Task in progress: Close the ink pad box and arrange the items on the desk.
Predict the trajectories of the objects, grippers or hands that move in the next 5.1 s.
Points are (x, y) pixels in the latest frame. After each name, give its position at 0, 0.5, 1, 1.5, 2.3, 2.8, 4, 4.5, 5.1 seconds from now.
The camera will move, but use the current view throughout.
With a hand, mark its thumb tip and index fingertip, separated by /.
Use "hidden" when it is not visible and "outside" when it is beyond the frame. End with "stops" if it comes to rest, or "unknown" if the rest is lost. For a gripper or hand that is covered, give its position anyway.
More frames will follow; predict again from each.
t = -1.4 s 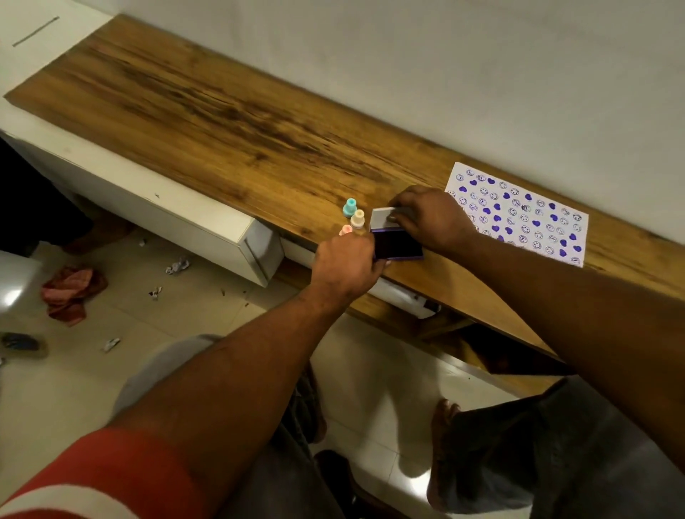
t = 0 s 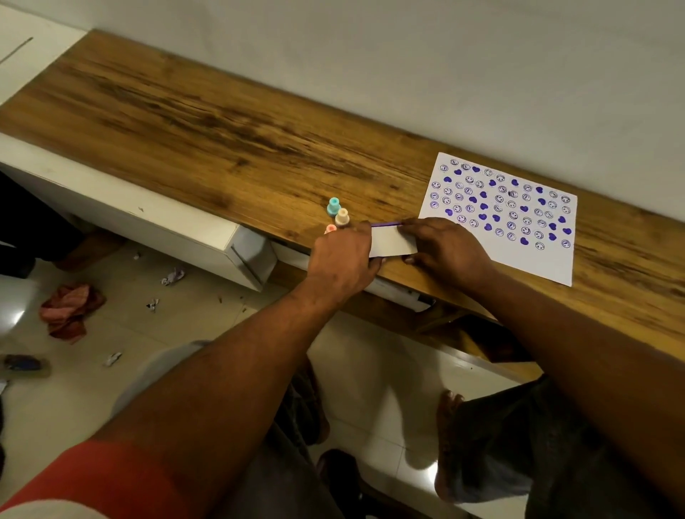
left hand: (381, 251)/(366, 222) (384, 251)/(360, 224) (369, 253)/(355, 241) (371, 254)/(353, 237) (374, 257)/(355, 237) (366, 238)/(353, 232) (393, 261)/(368, 231) (394, 263)/(368, 222) (387, 264)/(364, 234)
right hand: (407, 259)/(402, 226) (403, 259)/(401, 224) (378, 263)/(373, 221) (378, 260)/(372, 222) (375, 261)/(370, 226) (372, 264)/(369, 226) (392, 263)/(382, 230) (394, 266)/(389, 228) (398, 261)/(393, 223)

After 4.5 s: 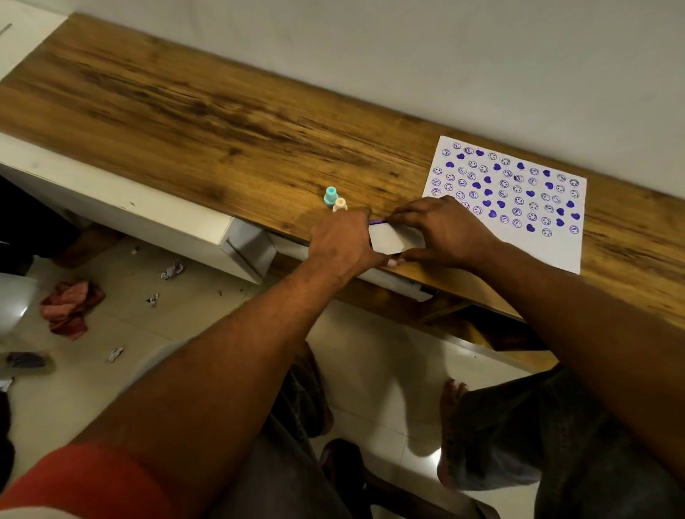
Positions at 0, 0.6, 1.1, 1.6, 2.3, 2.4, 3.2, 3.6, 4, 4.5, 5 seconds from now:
white and purple ink pad box: (394, 238) (391, 235) (391, 227) (390, 228) (391, 230) (390, 231) (399, 148) (407, 137) (410, 135) (411, 128) (411, 128)
left hand: (395, 254)/(367, 211) (387, 255)/(363, 224) (400, 250)/(362, 227) (391, 266)/(364, 226) (388, 263)/(368, 226) (389, 262)/(369, 226) (393, 241)/(370, 193) (399, 236)/(379, 194) (396, 236)/(380, 204) (375, 175)/(352, 147) (305, 194)/(276, 158)
right hand: (394, 257)/(389, 217) (399, 252)/(393, 212) (403, 238)/(392, 200) (375, 256)/(395, 202) (378, 260)/(399, 204) (379, 260)/(399, 204) (393, 180)/(409, 124) (403, 167)/(417, 115) (407, 166)/(422, 110) (389, 145)/(401, 100) (342, 186)/(316, 178)

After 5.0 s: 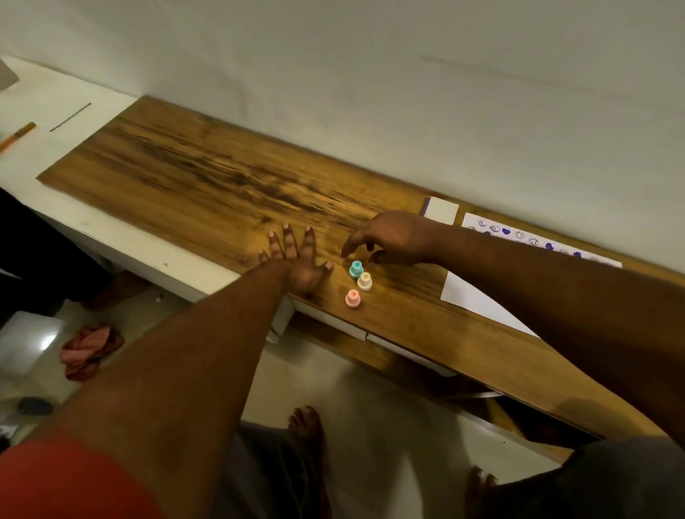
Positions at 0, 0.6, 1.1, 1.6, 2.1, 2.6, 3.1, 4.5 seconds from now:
small teal stamp: (355, 269) (351, 269) (396, 203) (414, 191) stops
small cream stamp: (365, 281) (365, 281) (365, 281) (365, 281) (365, 281) (365, 281) (367, 282) (410, 204)
right hand: (369, 261)/(343, 252) (353, 267)/(332, 258) (394, 207)/(394, 192) (412, 192)/(416, 184) (420, 218)/(439, 177) (427, 235)/(442, 192) (372, 290)/(359, 270) (389, 222)/(398, 216)

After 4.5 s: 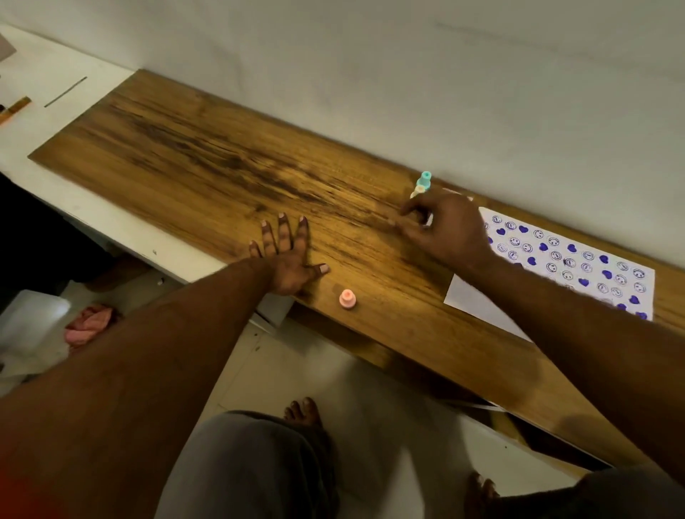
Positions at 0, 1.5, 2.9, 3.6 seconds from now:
left hand: (328, 270)/(302, 219) (326, 269)/(301, 219) (466, 330)/(471, 290) (464, 327)/(464, 278)
right hand: (390, 217)/(401, 210) (466, 221)/(479, 218) (652, 302)/(668, 289) (647, 300)/outside

